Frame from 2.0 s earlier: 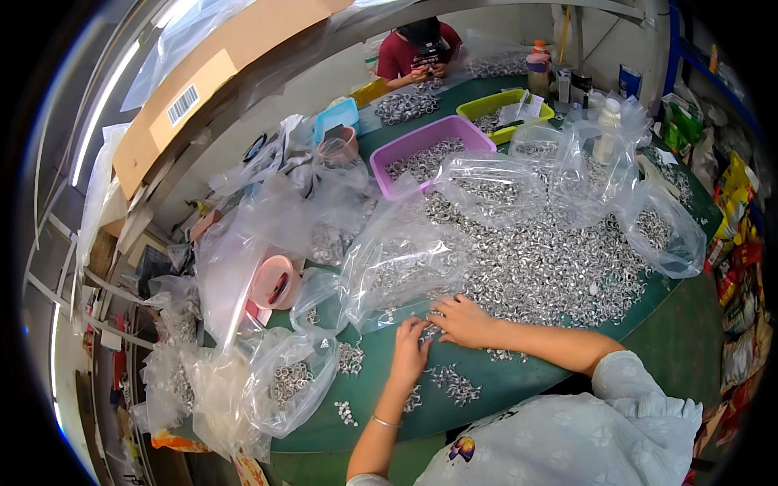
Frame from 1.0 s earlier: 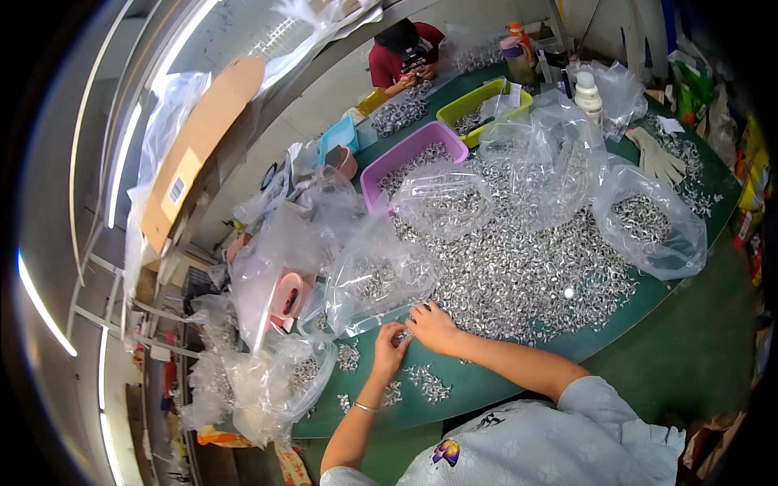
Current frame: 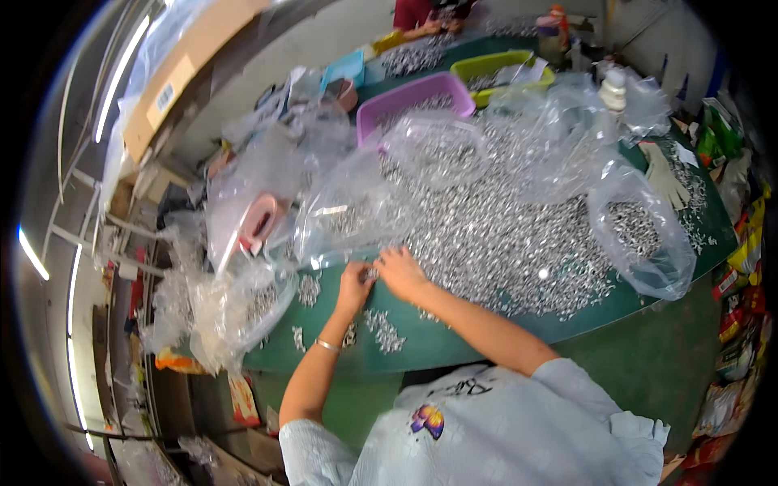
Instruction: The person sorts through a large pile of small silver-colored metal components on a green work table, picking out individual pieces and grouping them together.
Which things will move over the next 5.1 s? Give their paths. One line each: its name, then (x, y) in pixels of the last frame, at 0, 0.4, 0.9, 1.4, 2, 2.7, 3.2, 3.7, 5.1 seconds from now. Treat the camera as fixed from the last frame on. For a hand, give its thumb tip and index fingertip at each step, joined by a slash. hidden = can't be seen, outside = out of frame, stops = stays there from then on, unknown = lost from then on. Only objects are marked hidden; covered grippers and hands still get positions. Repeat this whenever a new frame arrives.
left hand: (375, 279)/(372, 266) (377, 273)/(377, 262) (382, 282)/(381, 261) (376, 289)/(371, 278) (365, 288)/(366, 283) (361, 301)/(357, 289) (348, 308)/(348, 303) (344, 291)/(345, 281) (389, 270)/(387, 254)
right hand: (386, 275)/(380, 265) (402, 267)/(396, 263) (400, 271)/(394, 265) (390, 279)/(384, 268) (374, 285)/(374, 280) (372, 284)/(372, 280) (381, 283)/(381, 278) (382, 263)/(373, 237) (437, 266)/(433, 253)

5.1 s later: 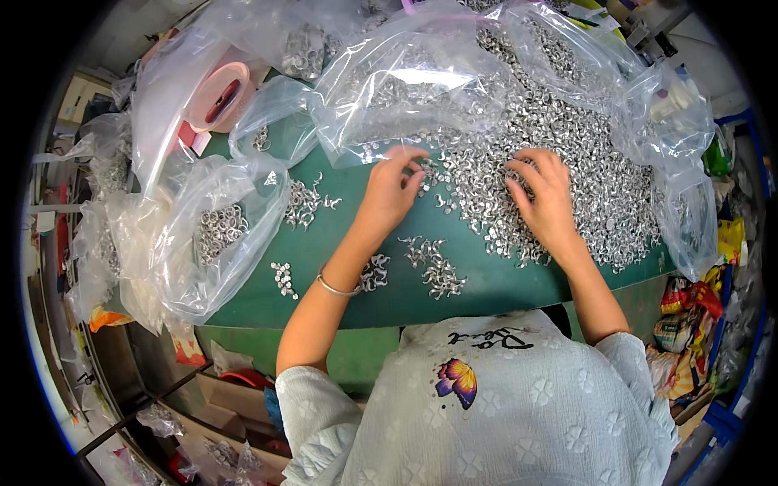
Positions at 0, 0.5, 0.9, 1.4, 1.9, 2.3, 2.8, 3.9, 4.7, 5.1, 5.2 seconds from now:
left hand: (424, 179)/(426, 156) (408, 188)/(405, 165) (392, 212)/(390, 191) (352, 232)/(340, 207) (361, 225)/(352, 202) (370, 225)/(364, 211) (398, 195)/(392, 171) (410, 232)/(414, 222) (409, 204)/(407, 198) (393, 201)/(394, 186) (408, 222)/(411, 210)
right hand: (505, 187)/(505, 169) (459, 193)/(460, 181) (422, 213)/(427, 204) (374, 219)/(373, 206) (420, 194)/(409, 177) (438, 178)/(432, 166) (441, 183)/(439, 170) (446, 181)/(445, 174) (459, 179)/(456, 172) (455, 227)/(449, 215) (452, 218)/(446, 210)

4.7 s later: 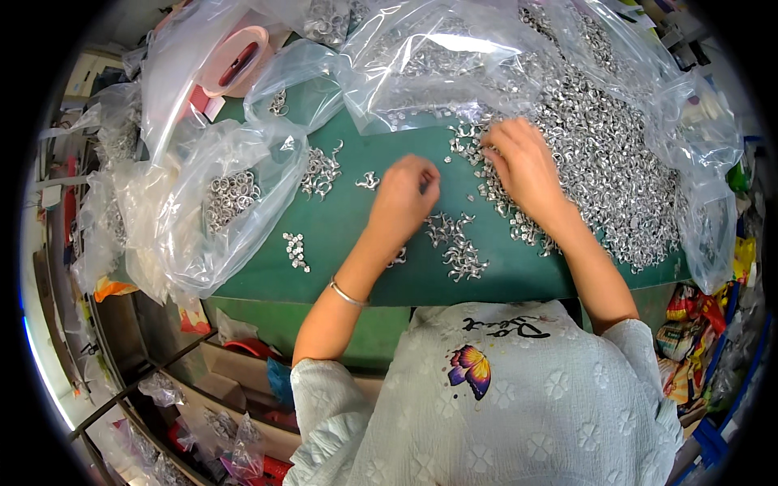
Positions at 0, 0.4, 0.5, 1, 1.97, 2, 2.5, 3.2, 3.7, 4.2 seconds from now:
bunch of curved silver metal pieces: (397, 256) (397, 256) (397, 256) (397, 256) (397, 256) (397, 256) (394, 252) (390, 246) (372, 251) hidden
left hand: (433, 180)/(431, 173) (417, 175)/(419, 160) (430, 199)/(435, 186) (422, 219)/(429, 205) (300, 250)/(294, 239) (301, 251)/(294, 238) (421, 233)/(427, 205) (414, 250)/(408, 228) (383, 248)/(380, 235) (402, 223)/(400, 201)
right hand: (487, 158)/(486, 151) (480, 208)/(475, 195) (477, 198)/(471, 189) (451, 240)/(452, 235) (465, 217)/(459, 211) (468, 218)/(462, 211) (499, 178)/(495, 161) (461, 250)/(450, 233) (468, 238)/(458, 222) (478, 177)/(479, 172)

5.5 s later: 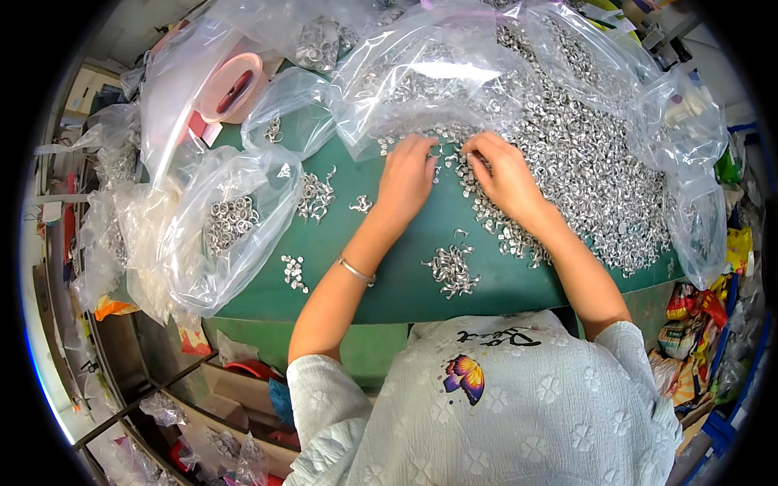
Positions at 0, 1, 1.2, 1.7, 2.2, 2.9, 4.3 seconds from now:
left hand: (430, 158)/(435, 144) (433, 225)/(427, 193) (436, 227)/(435, 201) (424, 228)/(423, 211) (383, 213)/(376, 193) (410, 212)/(411, 188) (421, 234)/(422, 222)
right hand: (471, 161)/(468, 153) (442, 213)/(442, 206) (442, 166)/(435, 158) (458, 211)/(451, 197) (457, 167)/(454, 156) (453, 177)/(451, 170) (458, 196)/(459, 187)

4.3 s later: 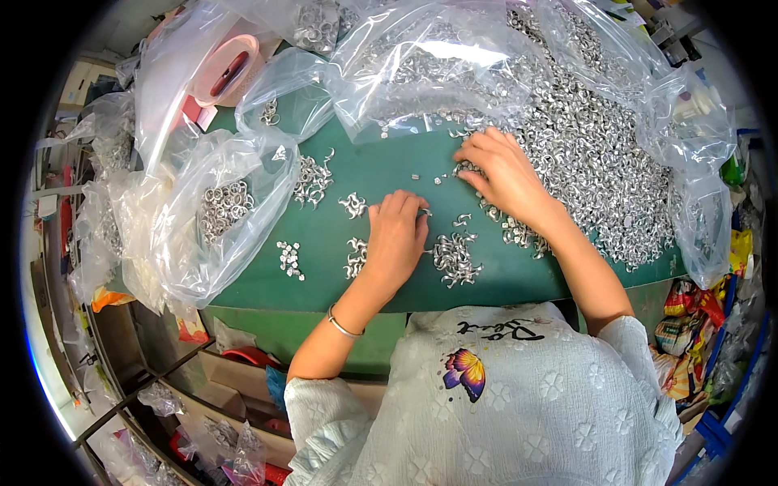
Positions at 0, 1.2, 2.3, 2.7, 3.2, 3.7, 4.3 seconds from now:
left hand: (422, 221)/(423, 207) (421, 214)/(418, 209) (295, 254)/(296, 246) (338, 248)/(342, 240) (342, 233)/(336, 214) (305, 241)/(297, 230) (312, 251)/(308, 245)
right hand: (461, 182)/(462, 172) (477, 216)/(467, 209) (465, 203)/(460, 192) (455, 216)/(448, 203) stops

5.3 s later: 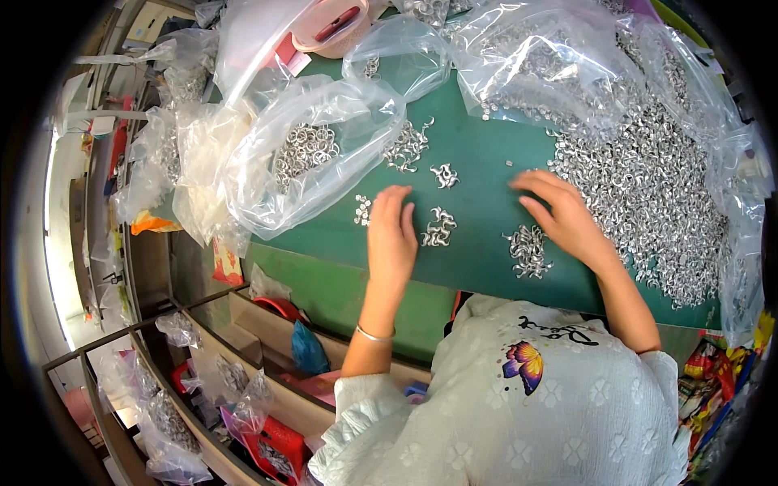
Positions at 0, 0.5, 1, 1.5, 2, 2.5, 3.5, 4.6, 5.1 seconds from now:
left hand: (409, 205)/(406, 186) (416, 267)/(383, 252) (492, 223)/(501, 189) (569, 205)/(596, 168) (517, 140)/(524, 132) (494, 173)/(505, 151) (490, 166)/(500, 143) (499, 146)/(505, 126) (455, 135)/(453, 121)
right hand: (519, 203)/(511, 185) (449, 242)/(432, 216) (583, 234)/(606, 179) (577, 204)/(611, 166) (541, 169)/(537, 138) (544, 175)/(538, 160) (539, 138)/(537, 133) (552, 148)/(551, 132) (530, 152)/(523, 138)

